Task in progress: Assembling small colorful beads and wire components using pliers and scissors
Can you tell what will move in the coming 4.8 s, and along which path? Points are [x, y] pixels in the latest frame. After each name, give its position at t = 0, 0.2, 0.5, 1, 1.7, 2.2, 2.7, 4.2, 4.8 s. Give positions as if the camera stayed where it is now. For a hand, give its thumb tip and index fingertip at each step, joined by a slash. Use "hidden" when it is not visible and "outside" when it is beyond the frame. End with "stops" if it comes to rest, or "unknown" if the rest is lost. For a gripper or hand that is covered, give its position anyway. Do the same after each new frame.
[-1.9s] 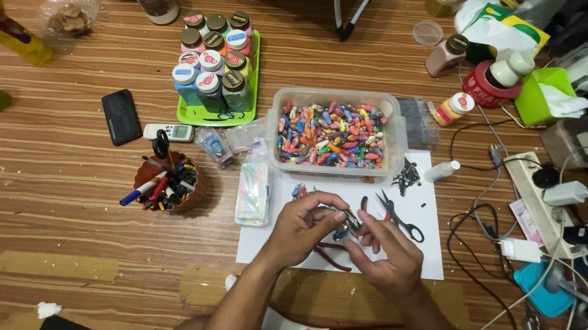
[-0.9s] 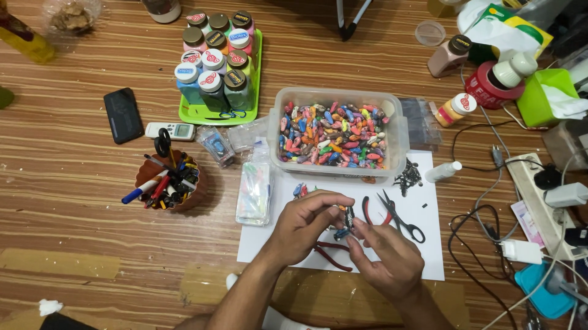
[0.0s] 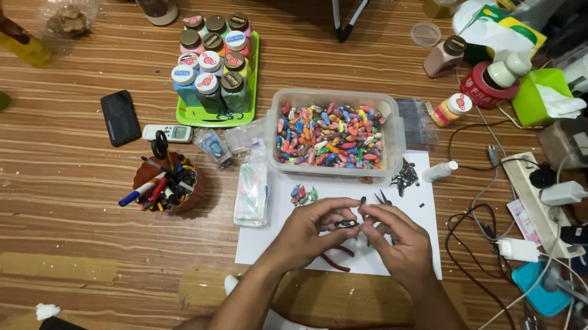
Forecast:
small black patterned lure bead: [345, 224] [351, 226] [360, 217] [367, 214] [365, 212] [320, 191] hidden hidden hidden
left hand: [351, 236]/[359, 203] [353, 241]/[358, 197] [357, 238]/[367, 210] [357, 237]/[368, 207] [350, 227]/[353, 204] [322, 200]/[318, 187] [310, 200]/[304, 190] [316, 218]/[310, 200] [332, 202]/[320, 171]
right hand: [364, 231]/[362, 210] [360, 235]/[357, 219] [375, 227]/[375, 212] [379, 224]/[380, 209] [374, 225]/[375, 208] [362, 218]/[363, 202] [359, 216]/[359, 205] [404, 247]/[404, 231] [383, 205]/[385, 196]

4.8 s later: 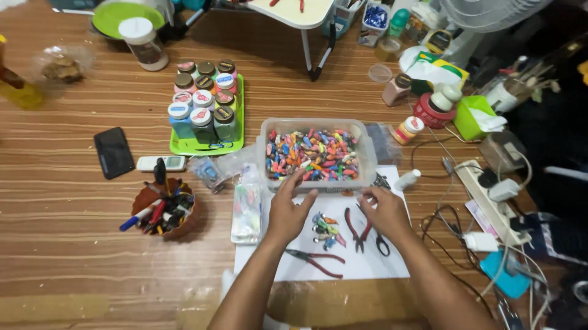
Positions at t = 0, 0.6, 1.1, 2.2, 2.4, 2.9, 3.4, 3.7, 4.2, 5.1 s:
small light-blue lure bead: hidden hidden hidden hidden hidden [342, 190] [341, 214] [346, 221] [346, 222] [345, 212]
left hand: [316, 193]/[305, 170] [314, 190]/[304, 164] [310, 187]/[301, 168] [310, 190]/[305, 176] [309, 191]/[305, 177] [327, 202]/[328, 190] [338, 215]/[336, 209] [335, 217]/[338, 216] [336, 217]/[338, 219] [346, 223]/[349, 202]
right hand: [361, 202]/[362, 195] [361, 132]/[363, 129] [360, 149]/[355, 147] [355, 165]/[351, 160] [357, 169]/[353, 167] [350, 197]/[345, 188] [341, 220]/[339, 210] [338, 223]/[346, 225] [335, 226]/[339, 224] [352, 215]/[341, 217]

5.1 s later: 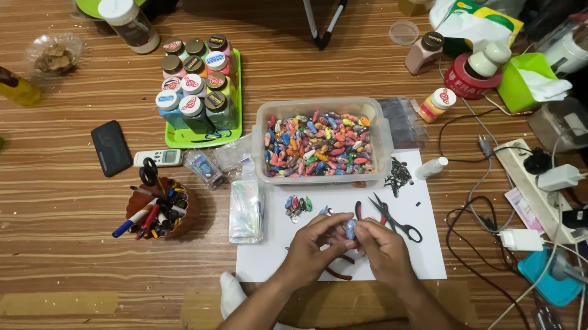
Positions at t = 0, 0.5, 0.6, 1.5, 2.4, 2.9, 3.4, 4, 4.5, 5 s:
left hand: [351, 246]/[354, 218] [342, 236]/[343, 227] [341, 234]/[342, 232] [339, 230]/[339, 221] [337, 227]/[344, 229] [336, 229]/[343, 226] [336, 230]/[340, 226] [340, 231]/[344, 223] [341, 229]/[345, 226] [340, 234]/[345, 231]
right hand: [359, 232]/[346, 231] [348, 238]/[345, 219] [348, 239]/[343, 223] [356, 227]/[349, 231] [350, 234]/[346, 217] [348, 234]/[346, 222] [355, 227]/[356, 227] [353, 233]/[356, 228] [351, 230]/[348, 220] [348, 232]/[350, 220]

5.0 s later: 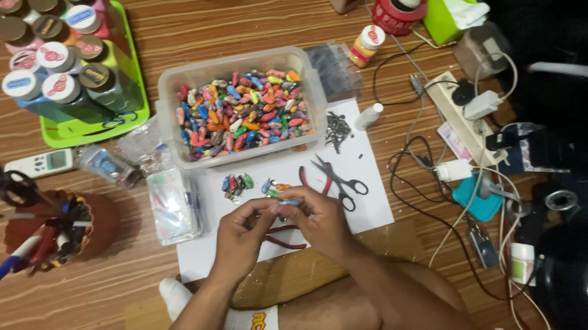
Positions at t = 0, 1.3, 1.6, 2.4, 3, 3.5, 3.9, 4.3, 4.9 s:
small light-blue lure bead: [288, 203] [287, 212] [282, 203] [282, 215] [280, 218] [288, 218] [290, 214] [267, 205] [250, 199]
left hand: [273, 213]/[279, 209] [272, 214]/[278, 211] [278, 219]/[277, 199] [278, 224]/[280, 213] [273, 221]/[275, 217] [279, 222]/[283, 212] [280, 220]/[283, 218] [259, 204]/[267, 191] [238, 201]/[246, 181]
right hand: [279, 212]/[279, 198] [275, 226]/[293, 220] [286, 209]/[281, 194] [293, 219]/[284, 218] [296, 224]/[291, 222] [290, 228]/[294, 209] [291, 223]/[291, 203] [346, 197]/[350, 189] [344, 201]/[357, 197]

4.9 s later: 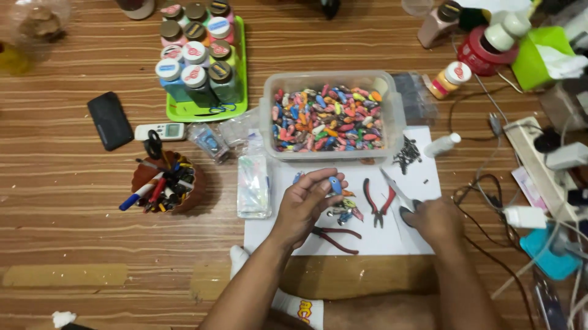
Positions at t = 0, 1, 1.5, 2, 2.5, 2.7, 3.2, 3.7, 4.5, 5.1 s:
small light-blue lure bead: [335, 185] [316, 174] [318, 176] [317, 176] [316, 177] [315, 176] [311, 177] [306, 173] [313, 180] [323, 194]
black-handled scissors: [403, 200] [347, 235] [347, 234] [346, 233] [346, 234] [347, 233] [347, 233] [350, 234] [352, 236] [363, 222]
left hand: [327, 184]/[334, 170] [309, 178]/[319, 165] [310, 180]/[320, 170] [310, 180]/[319, 170] [308, 179]/[317, 170] [308, 179]/[316, 170] [305, 179]/[312, 172] [300, 175]/[307, 166] [308, 187]/[312, 174] [320, 196]/[321, 185]
right hand: [408, 217]/[421, 218] [350, 254]/[343, 260] [347, 257]/[342, 258] [348, 254]/[346, 261] [348, 254]/[345, 259] [350, 254]/[347, 259] [351, 254]/[350, 260] [354, 256]/[350, 261] [362, 262]/[362, 266] [378, 258]/[390, 240]

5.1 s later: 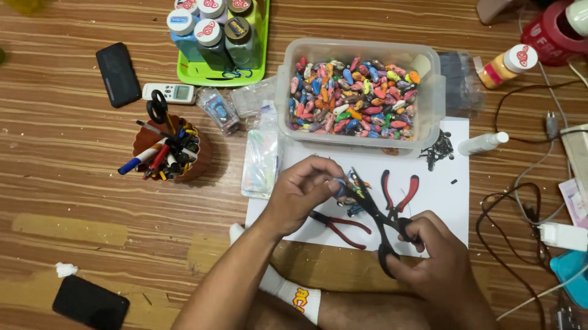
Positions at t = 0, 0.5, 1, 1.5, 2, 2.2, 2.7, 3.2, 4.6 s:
small light-blue lure bead: [339, 187] hidden hidden hidden [348, 205] [353, 197] [358, 194] [345, 173] [347, 179]
black-handled scissors: [379, 218] [378, 219] [377, 220] [377, 224] [375, 222] [386, 216] [396, 204] [395, 238] [388, 237]
left hand: [335, 189]/[338, 176] [343, 205]/[344, 187] [343, 206]/[340, 192] [344, 205]/[340, 193] [345, 202]/[333, 196] [347, 198]/[343, 184] [360, 207]/[356, 185] [338, 179]/[347, 163] [339, 185]/[346, 175]
right hand: [390, 260]/[407, 243] [387, 257]/[411, 239] [386, 257]/[410, 242] [380, 262]/[408, 255] [382, 257]/[412, 257] [381, 252]/[406, 251] [391, 237]/[408, 243] [399, 274]/[399, 267] [396, 267]/[394, 265]

